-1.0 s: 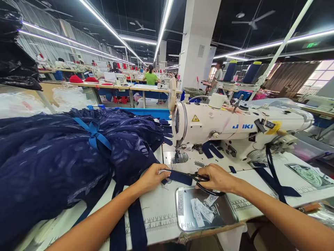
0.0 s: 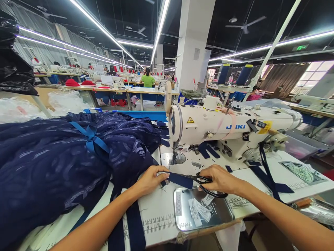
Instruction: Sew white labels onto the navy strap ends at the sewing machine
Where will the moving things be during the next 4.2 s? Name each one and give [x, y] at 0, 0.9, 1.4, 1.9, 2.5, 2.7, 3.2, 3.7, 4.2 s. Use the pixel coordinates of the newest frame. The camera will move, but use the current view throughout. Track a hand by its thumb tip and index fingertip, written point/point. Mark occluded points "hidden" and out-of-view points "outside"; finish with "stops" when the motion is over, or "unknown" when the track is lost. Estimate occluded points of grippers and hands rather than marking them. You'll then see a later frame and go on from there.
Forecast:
black scissors: [199, 180] [201, 181] [195, 179] [214, 172] [229, 174] stops
wide navy fabric strip: [181, 180] [175, 163] [177, 164] [177, 165] [180, 167] [181, 165] [177, 162] [176, 166] [178, 176]
thin navy strap with white label: [164, 174] [164, 172] [167, 175] [167, 180] [169, 178] [170, 177] [169, 178] [171, 178] [171, 181]
left hand: [172, 174]/[171, 182] [174, 170]/[168, 172] [176, 174]/[168, 175] [177, 175]/[171, 177] [178, 175]/[170, 176] [178, 176]/[171, 177] [176, 176]/[171, 179] [178, 178]/[172, 178] [178, 179]/[174, 181]
right hand: [199, 188]/[211, 186] [207, 188]/[213, 184] [199, 186]/[206, 179] [221, 178]/[226, 177] [213, 173]/[210, 176] [184, 177]/[184, 183] [175, 173]/[175, 178] [178, 173]/[178, 180] [183, 171]/[181, 174]

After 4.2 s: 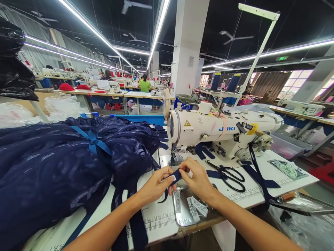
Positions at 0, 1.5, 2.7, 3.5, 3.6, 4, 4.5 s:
wide navy fabric strip: [177, 174] [179, 180] [178, 183] stops
left hand: [178, 177]/[174, 180] [175, 180]/[172, 183] [176, 182]/[173, 185] [176, 183]/[175, 185] [177, 183]/[175, 186] [175, 182]/[175, 185] [178, 184]/[175, 186]
right hand: [182, 170]/[180, 173] [177, 180]/[176, 184] [179, 181]/[179, 185] stops

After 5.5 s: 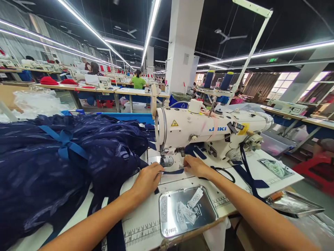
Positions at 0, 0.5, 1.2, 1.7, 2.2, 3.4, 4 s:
wide navy fabric strip: [175, 172] [170, 170] [168, 169] [173, 168] [174, 168] [175, 176] [174, 175]
left hand: [161, 174]/[164, 176] [158, 179]/[166, 182] [159, 183]/[166, 181] [162, 184]/[166, 181] [161, 184]/[166, 180] [154, 184]/[168, 181] [158, 182]/[167, 180]
right hand: [185, 168]/[185, 167] [177, 174]/[179, 179] [169, 171]/[165, 166] [171, 176]/[165, 169] [173, 179]/[166, 172] [172, 170]/[164, 169] [172, 170]/[164, 169]

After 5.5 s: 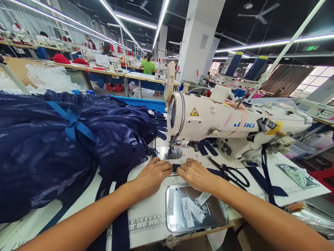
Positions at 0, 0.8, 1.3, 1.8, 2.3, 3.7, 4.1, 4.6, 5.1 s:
wide navy fabric strip: [178, 168] [180, 168] [179, 168] [183, 167] [180, 173] [225, 169] stops
thin navy strap with white label: [172, 168] [172, 168] [164, 169] [170, 175] [173, 172] [176, 174] [176, 173] [177, 174] [178, 151]
left hand: [162, 173]/[173, 173] [170, 180]/[173, 174] [168, 169]/[171, 173] [177, 175]/[174, 180] [176, 177]/[174, 185] [180, 175]/[173, 184] [180, 177]/[177, 180] [184, 178]/[175, 183] [176, 158]/[176, 166]
right hand: [185, 171]/[183, 176] [191, 171]/[189, 175] [184, 174]/[182, 170] [190, 173]/[188, 170] [179, 174]/[177, 179] [178, 173]/[182, 177] [178, 173]/[181, 177] [178, 176]/[179, 179] [208, 151]/[205, 152]

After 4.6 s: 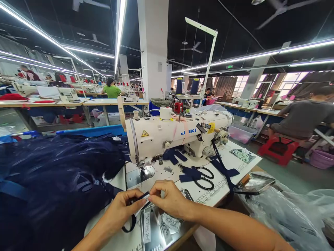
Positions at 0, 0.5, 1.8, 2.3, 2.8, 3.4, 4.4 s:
thin navy strap with white label: [146, 197] [146, 174] [144, 186] [144, 185] [146, 185] [144, 181] [143, 181]
short navy fabric tab: hidden hidden [150, 187] [149, 189] [150, 186] [144, 195] [147, 191]
left hand: [150, 199]/[145, 208] [144, 182]/[148, 189] [144, 193]/[144, 197] [143, 195]/[145, 196] [142, 195]/[141, 201] [139, 198]/[145, 191] [141, 192]/[147, 184]
right hand: [148, 199]/[150, 202] [179, 162]/[177, 164] [153, 184]/[154, 188] [152, 185]/[152, 189] [154, 191]/[150, 196] [155, 185]/[149, 185] [155, 180]/[146, 181]

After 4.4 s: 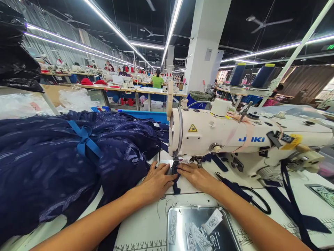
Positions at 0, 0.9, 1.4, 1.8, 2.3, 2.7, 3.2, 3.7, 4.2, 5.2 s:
thin navy strap with white label: [174, 171] [174, 168] [175, 167] [170, 166] [172, 167] [167, 167] [169, 167] [174, 165] [173, 165] [171, 163]
short navy fabric tab: [176, 183] [179, 179] [179, 178] [176, 169] [177, 169] [174, 171] [175, 170] [179, 170] stops
left hand: [172, 181]/[178, 176] [174, 178]/[178, 172] [169, 179]/[175, 176] [159, 167]/[168, 167] [167, 175]/[176, 173] [165, 184]/[165, 182] [161, 181]/[167, 174] [167, 179]/[176, 174] [165, 179]/[176, 174] [167, 173]/[171, 168]
right hand: [186, 175]/[177, 171] [186, 171]/[177, 167] [185, 171]/[177, 166] [180, 180]/[176, 173] [184, 176]/[176, 173] [183, 177]/[177, 177] [184, 178]/[177, 176] [184, 177]/[176, 175] [183, 178]/[176, 174] [181, 173]/[178, 164]

